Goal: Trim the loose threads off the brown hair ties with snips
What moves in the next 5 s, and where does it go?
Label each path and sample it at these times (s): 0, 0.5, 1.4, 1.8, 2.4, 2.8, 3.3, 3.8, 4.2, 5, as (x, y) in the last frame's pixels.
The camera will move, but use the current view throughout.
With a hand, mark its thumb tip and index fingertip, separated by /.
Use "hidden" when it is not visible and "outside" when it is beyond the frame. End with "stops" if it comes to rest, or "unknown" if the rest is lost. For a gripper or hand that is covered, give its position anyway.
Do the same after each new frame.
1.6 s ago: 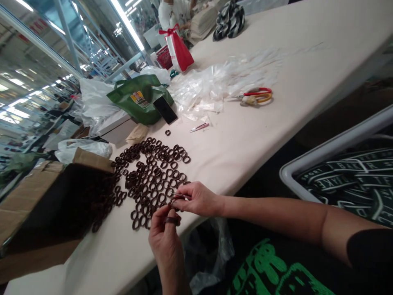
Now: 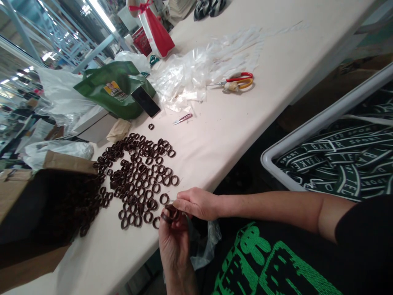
pink-handled thread snips: (174, 202) (177, 202) (178, 205) (178, 206) (181, 201) (180, 204) (182, 204) (185, 198) (181, 218) (181, 216)
small bunch of brown hair ties: (171, 214) (173, 215) (176, 216) (177, 217) (176, 217) (179, 217) (181, 214) (178, 216) (176, 232) hidden
left hand: (167, 210)/(168, 208) (170, 211)/(168, 210) (174, 212)/(172, 213) (175, 212)/(173, 213) (173, 212)/(173, 212) (176, 211)/(177, 212) (176, 210)/(178, 212) (174, 214)/(176, 214) (175, 229)/(175, 228) (177, 245)/(177, 240)
right hand: (170, 206)/(185, 213) (180, 206)/(187, 211) (181, 208)/(189, 211) (182, 208)/(191, 211) (182, 205)/(189, 208) (184, 206)/(189, 209) (184, 203)/(193, 207) (179, 216)/(183, 212) (185, 224)/(184, 222) (180, 227)/(180, 227)

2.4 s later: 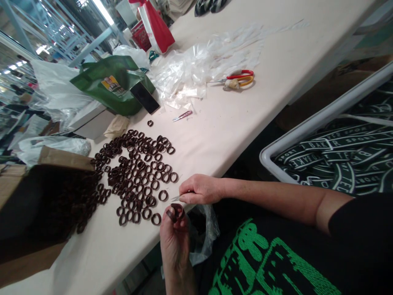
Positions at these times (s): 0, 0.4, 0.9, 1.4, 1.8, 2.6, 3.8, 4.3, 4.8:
pink-handled thread snips: (180, 197) (179, 200) (181, 200) (184, 194) (180, 214) (180, 212) (180, 212) (180, 210) (178, 212)
small bunch of brown hair ties: (175, 213) (178, 212) (179, 210) (177, 212) (175, 227) hidden hidden hidden hidden
left hand: (172, 208)/(172, 208) (175, 207)/(176, 208) (175, 206)/(177, 208) (173, 209)/(174, 210) (174, 224)/(174, 224) (175, 240)/(175, 236) (173, 237)/(174, 233) (181, 235)/(178, 230) (181, 235)/(179, 229)
right hand: (181, 200)/(188, 204) (183, 202)/(188, 205) (183, 199)/(192, 203) (178, 212)/(182, 208) (183, 219)/(182, 217) (178, 223)/(179, 223) (172, 228)/(178, 230) (175, 222)/(180, 228) (175, 222)/(180, 230)

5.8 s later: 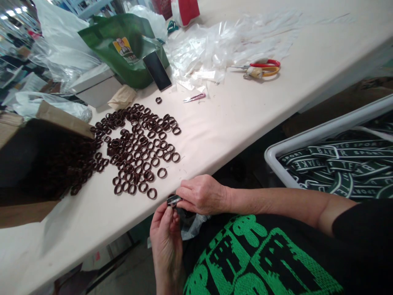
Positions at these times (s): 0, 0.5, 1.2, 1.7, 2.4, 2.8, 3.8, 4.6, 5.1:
pink-handled thread snips: (175, 199) (175, 201) (175, 200) (182, 187) (177, 204) (166, 133) (156, 173) (161, 161) (171, 109)
brown hair tie: (172, 201) (172, 202) (173, 203) (174, 203) (179, 214) hidden hidden hidden hidden
handful of brown hair ties: hidden hidden hidden hidden (143, 180) (143, 180) (157, 191) hidden hidden
left hand: (171, 207)/(166, 203) (173, 206)/(168, 204) (173, 205)/(168, 204) (172, 207)/(171, 204) (175, 216)/(175, 221) (136, 211)/(136, 207) (147, 191)/(147, 184) unknown
right hand: (176, 205)/(184, 198) (175, 205)/(185, 198) (176, 203)/(186, 200) (176, 196)/(178, 199) (179, 204)/(174, 207) (158, 137)/(164, 143) (151, 175)/(151, 180) (151, 164)/(148, 169) (163, 109)/(164, 113)

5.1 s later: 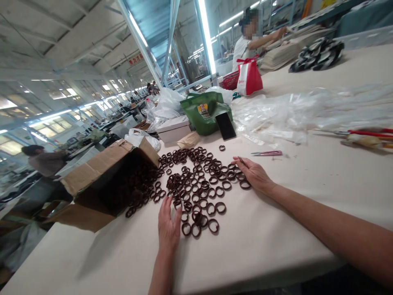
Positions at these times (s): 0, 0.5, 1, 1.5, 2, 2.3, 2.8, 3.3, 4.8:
pink-handled thread snips: (244, 162) (227, 180) (230, 169) (231, 167) stops
left hand: (178, 208)/(171, 198) (178, 190)/(179, 183) (187, 180)/(184, 176) (195, 188)/(195, 190) (199, 170)/(199, 172) (185, 185)/(187, 186) (198, 189)/(196, 192) (189, 181)/(188, 180) (183, 202)/(180, 206)
right hand: (236, 161)/(232, 163) (222, 178)/(216, 182) (224, 169)/(221, 172) (224, 167)/(223, 174) stops

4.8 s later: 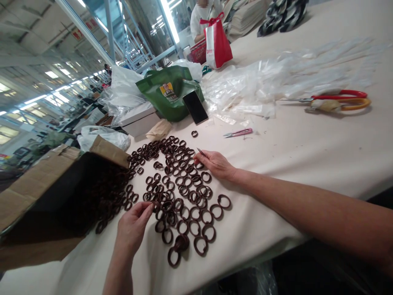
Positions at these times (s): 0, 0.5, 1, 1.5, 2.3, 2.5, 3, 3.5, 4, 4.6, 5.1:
pink-handled thread snips: (203, 153) (202, 154) (205, 149) (209, 162) (205, 152) (205, 153) (205, 152) (205, 153) (205, 153) (207, 150) (218, 198)
brown hair tie: hidden (166, 184) (159, 190) (146, 246) hidden hidden hidden hidden hidden hidden hidden
brown hair tie: hidden hidden hidden hidden hidden hidden hidden hidden (157, 190) (157, 182) (159, 266)
left hand: (153, 207)/(153, 209) (166, 184)/(169, 184) (162, 186)/(160, 188) (150, 243)/(149, 235) (158, 208)/(160, 202) (179, 194)/(180, 190) (157, 197)/(157, 194) (167, 234)/(168, 222) (154, 197)/(156, 195) (157, 186)/(159, 189) (158, 272)/(152, 265)
right hand: (196, 155)/(195, 163) (195, 156)/(194, 162) (197, 150)/(194, 156) (198, 164)/(196, 168) (197, 154)/(196, 160) (197, 154)/(196, 160) (198, 154)/(196, 160) (197, 155)/(196, 161) (197, 155)/(196, 160) (199, 151)/(197, 157) (209, 202)/(212, 211)

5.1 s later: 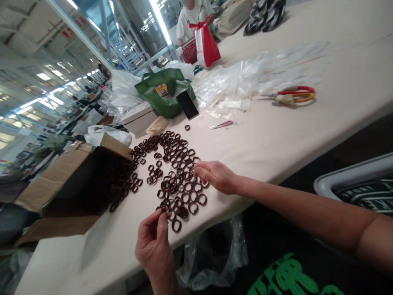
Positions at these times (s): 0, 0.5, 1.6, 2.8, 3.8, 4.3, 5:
pink-handled thread snips: (201, 167) (198, 210) (204, 206) (211, 158) (210, 159) (209, 169) (205, 211)
brown hair tie: (163, 211) (184, 216) (195, 212) hidden hidden hidden hidden
brown hair tie: hidden hidden hidden (193, 208) (193, 209) (185, 214) (202, 228)
left hand: (163, 213)/(158, 212) (185, 222)/(182, 222) (195, 218)/(194, 220) (182, 219)/(175, 210) (192, 217)/(192, 213) (183, 216)/(186, 218) (202, 225)/(196, 224)
right hand: (194, 169)/(198, 177) (196, 217)/(204, 211) (205, 212)/(212, 207) (208, 161)/(211, 165) (208, 163)/(211, 164) (205, 176)/(204, 178) (200, 218)/(201, 219)

